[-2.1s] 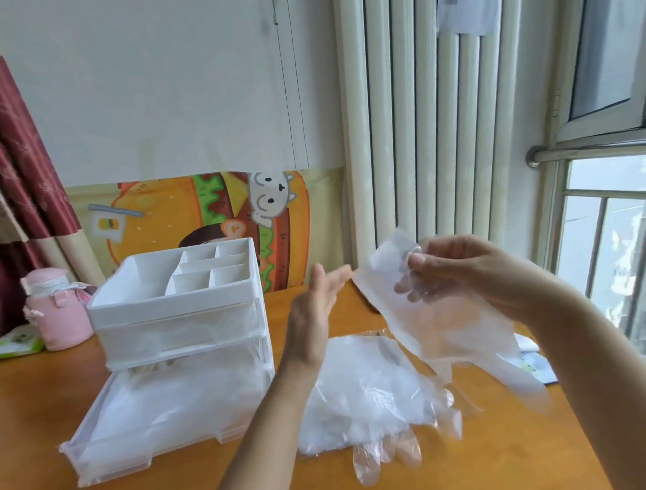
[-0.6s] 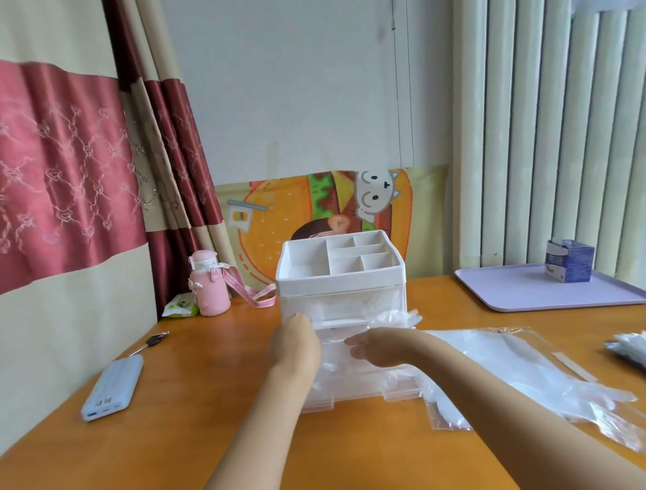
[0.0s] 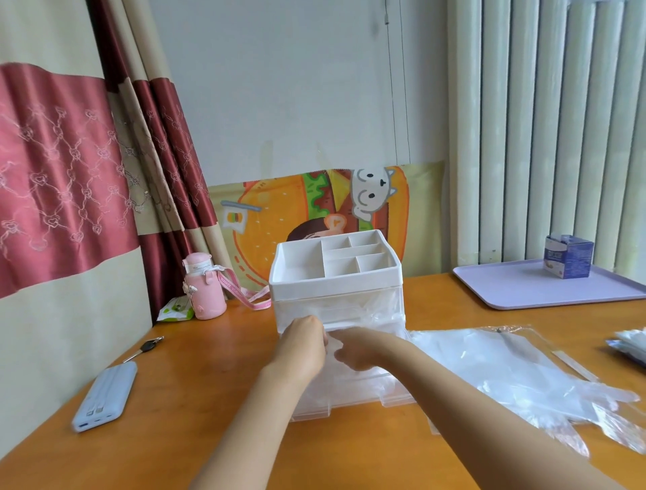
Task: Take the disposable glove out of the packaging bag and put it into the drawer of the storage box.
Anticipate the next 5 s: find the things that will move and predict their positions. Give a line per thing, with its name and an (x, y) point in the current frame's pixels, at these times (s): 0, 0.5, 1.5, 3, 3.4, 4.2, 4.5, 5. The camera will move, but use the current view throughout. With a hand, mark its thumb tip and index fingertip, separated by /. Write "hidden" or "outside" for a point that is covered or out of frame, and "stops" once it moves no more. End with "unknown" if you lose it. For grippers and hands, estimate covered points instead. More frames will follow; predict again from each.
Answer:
clear disposable plastic glove: hidden hidden hidden (531, 386) (521, 342) (534, 357) (494, 376) (356, 342)
left hand: (315, 344)/(323, 345) (342, 375)/(338, 370) (328, 368)/(332, 354) (513, 404)/(458, 362) (456, 339)/(467, 351) (501, 307)/(508, 316) (487, 320)/(481, 326) (321, 316)/(314, 323)
right hand: (343, 351)/(331, 332) (353, 343)/(351, 324) (351, 350)/(343, 332) (569, 380)/(564, 381) (592, 325)/(574, 315) (591, 352)/(560, 332) (507, 366)/(476, 322) (397, 309)/(408, 320)

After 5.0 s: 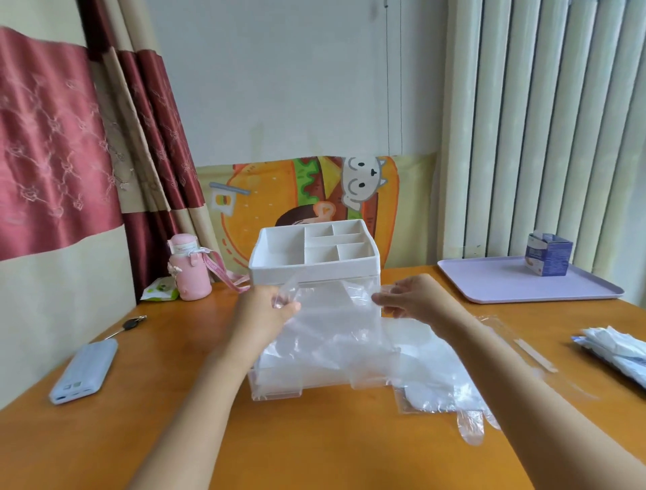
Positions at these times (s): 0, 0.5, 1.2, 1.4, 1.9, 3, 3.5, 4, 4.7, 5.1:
clear disposable plastic glove: (328, 328) (311, 337) (314, 343) (314, 340) (315, 340) (321, 352) (364, 350) stops
clear disposable plastic glove: hidden hidden hidden hidden hidden hidden hidden (472, 383) (473, 354) (505, 369)
left hand: (297, 302)/(290, 308) (283, 317)/(282, 322) (302, 333)/(301, 332) (314, 349)/(301, 343) (299, 335)/(296, 338) (310, 336)/(300, 322) (362, 300)/(354, 310) (461, 375)/(444, 352) (432, 330)/(437, 351) (457, 327)/(492, 366)
right hand: (371, 298)/(381, 309) (338, 319)/(312, 316) (317, 356)/(329, 334) (315, 356)/(333, 321) (313, 356)/(335, 315) (344, 343)/(343, 337) (430, 296)/(404, 302) (476, 408)/(466, 358) (507, 341)/(497, 336) (561, 351)/(572, 364)

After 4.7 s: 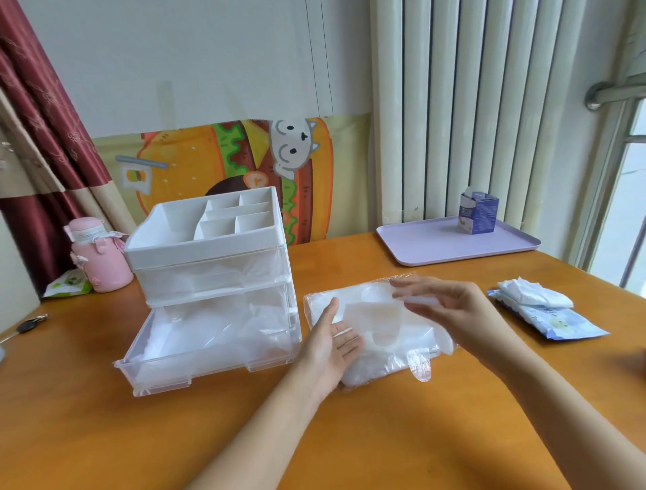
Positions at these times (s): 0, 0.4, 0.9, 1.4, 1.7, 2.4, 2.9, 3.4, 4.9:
clear disposable plastic glove: (378, 321) (396, 336) (386, 352) (309, 322) (248, 309) (204, 313) (192, 324) (194, 331) (224, 325)
left hand: (343, 300)/(353, 320) (357, 296)/(396, 332) (371, 293)/(365, 309) (296, 265)/(302, 278) (213, 245)/(222, 265) (173, 317)/(156, 315) (164, 323)/(151, 318) (169, 294)/(173, 299) (218, 337)/(203, 315)
right hand: (404, 305)/(394, 301) (434, 314)/(447, 325) (413, 334)/(434, 349) (368, 286)/(342, 247) (274, 293)/(291, 300) (246, 268)/(255, 258) (221, 310)/(202, 298) (208, 335)/(219, 334) (228, 345)/(240, 311)

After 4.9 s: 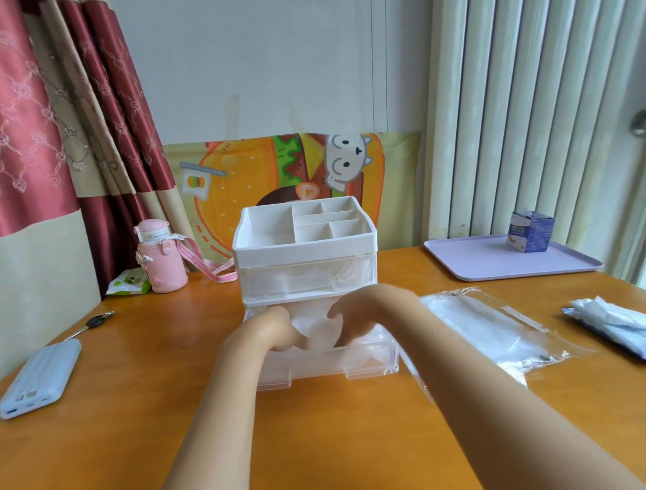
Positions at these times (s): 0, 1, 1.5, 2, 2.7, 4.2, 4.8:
clear disposable plastic glove: hidden (483, 365) (523, 329) (540, 319) (350, 320) (311, 330) (311, 327)
left hand: (312, 340)/(287, 318) (515, 391)/(454, 346) (509, 365)/(467, 318) (489, 288)/(485, 294) (324, 294)/(318, 293) (295, 336)/(295, 336) (301, 340)/(289, 328)
right hand: (327, 348)/(327, 316) (507, 372)/(498, 365) (532, 299)/(526, 301) (590, 253)/(520, 289) (400, 294)/(415, 284) (310, 322)/(295, 324) (308, 338)/(338, 310)

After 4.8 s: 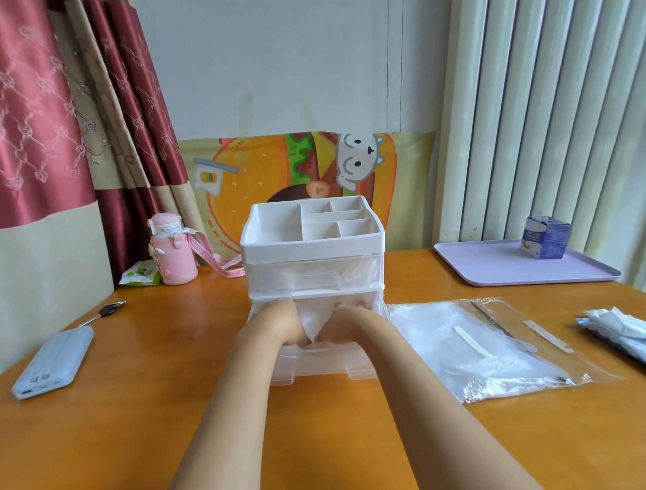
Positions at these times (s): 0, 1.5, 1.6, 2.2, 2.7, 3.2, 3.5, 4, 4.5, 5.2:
clear disposable plastic glove: (315, 325) (350, 329) (350, 329) (350, 329) (350, 329) (350, 329) (350, 329) (350, 329) hidden hidden
clear disposable plastic glove: hidden hidden hidden hidden (519, 350) (541, 327) (585, 317) (577, 385) (499, 347) (328, 339)
left hand: (304, 337)/(293, 325) (375, 331)/(324, 339) (385, 317)/(353, 335) (508, 358)/(476, 328) (517, 368)/(458, 335) (485, 363)/(443, 334) (508, 304)/(478, 307) (527, 309)/(554, 331) (483, 280)/(481, 288) (346, 285)/(343, 286)
right hand: (312, 336)/(342, 309) (392, 304)/(391, 305) (431, 295)/(430, 299) (542, 343)/(525, 334) (525, 345)/(524, 349) (570, 299)/(553, 303) (578, 271)/(569, 274) (585, 286)/(548, 287) (545, 340)/(522, 338) (390, 331)/(376, 310)

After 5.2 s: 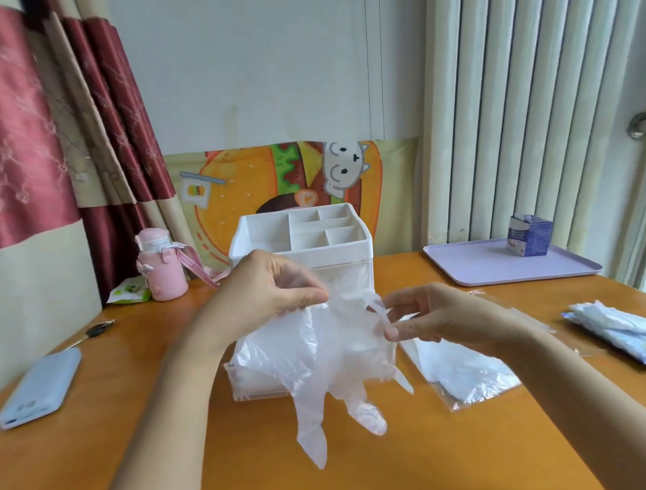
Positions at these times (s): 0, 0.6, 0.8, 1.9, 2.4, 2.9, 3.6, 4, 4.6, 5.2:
clear disposable plastic glove: (318, 349) (307, 324) (301, 328) (310, 343) (306, 338) (321, 341) stops
clear disposable plastic glove: hidden hidden hidden hidden hidden hidden hidden hidden (505, 357) (549, 308)
clear packaging bag of gloves: (464, 359) (464, 359) (464, 359) (464, 359) (464, 359) (464, 359) (471, 340) (460, 346) (459, 342) (453, 344)
left hand: (333, 294)/(330, 296) (282, 305)/(259, 316) (281, 313)/(257, 318) (311, 345)/(298, 342) (292, 347)/(291, 346) (326, 301)/(314, 300) (502, 354)/(472, 330) (492, 366)/(446, 333) (489, 351)/(437, 327) (474, 360)/(433, 335)
right hand: (379, 338)/(365, 317) (357, 267)/(360, 268) (338, 277)/(326, 267) (319, 336)/(302, 316) (314, 348)/(318, 334) (342, 302)/(369, 316) (519, 336)/(537, 347) (519, 361)/(516, 351) (516, 348)/(518, 352) (589, 267)/(585, 250)

